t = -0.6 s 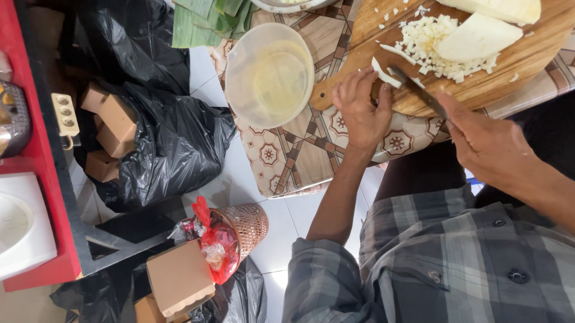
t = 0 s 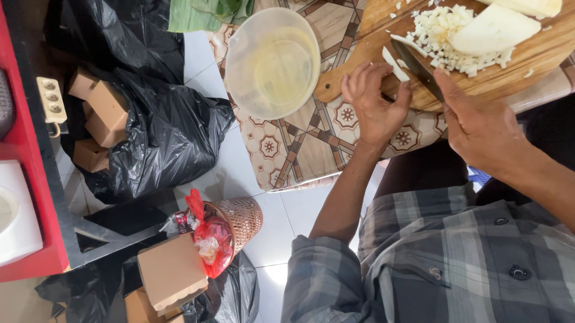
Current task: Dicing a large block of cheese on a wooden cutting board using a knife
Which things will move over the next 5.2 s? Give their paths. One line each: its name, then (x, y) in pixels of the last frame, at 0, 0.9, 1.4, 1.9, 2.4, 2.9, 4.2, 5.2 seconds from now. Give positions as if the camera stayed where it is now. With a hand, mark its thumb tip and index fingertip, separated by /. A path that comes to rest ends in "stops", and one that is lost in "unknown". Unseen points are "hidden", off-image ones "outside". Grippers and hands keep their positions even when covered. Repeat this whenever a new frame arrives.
kitchen knife: (426, 78) (416, 80) (425, 88) (420, 79) (434, 102) (494, 71) (474, 79) (467, 77)
thin white cheese strips: (394, 65) (393, 65) (400, 67) (409, 61) (409, 61) (419, 66) (416, 50) (424, 60)
left hand: (406, 84)/(392, 71) (405, 82)/(396, 69) (408, 82)/(396, 66) (387, 81)/(379, 68) (388, 67)/(384, 53) (429, 72)/(399, 67) (406, 57)/(399, 44) (414, 69)/(423, 46)
right hand: (448, 114)/(439, 69) (444, 115)/(428, 76) (453, 129)/(439, 82) (453, 121)/(432, 84) (456, 136)/(432, 107) (528, 113)/(520, 82) (499, 115)/(495, 75) (495, 115)/(488, 68)

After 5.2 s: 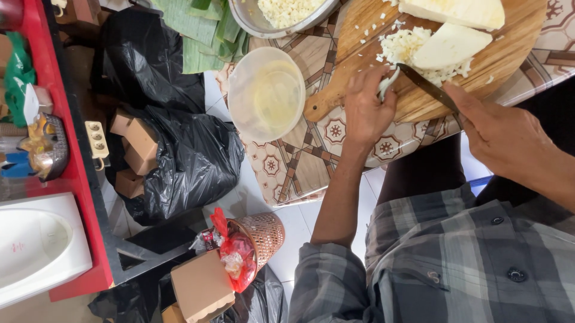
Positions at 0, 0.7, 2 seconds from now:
kitchen knife: (435, 92) (424, 94) (413, 99)
thin white cheese strips: (387, 83) (386, 84) (375, 96)
left hand: (387, 89)/(389, 69) (389, 89)/(390, 78) (378, 100)/(375, 88)
right hand: (467, 124)/(452, 82) (469, 134)/(438, 91) (455, 133)/(427, 95)

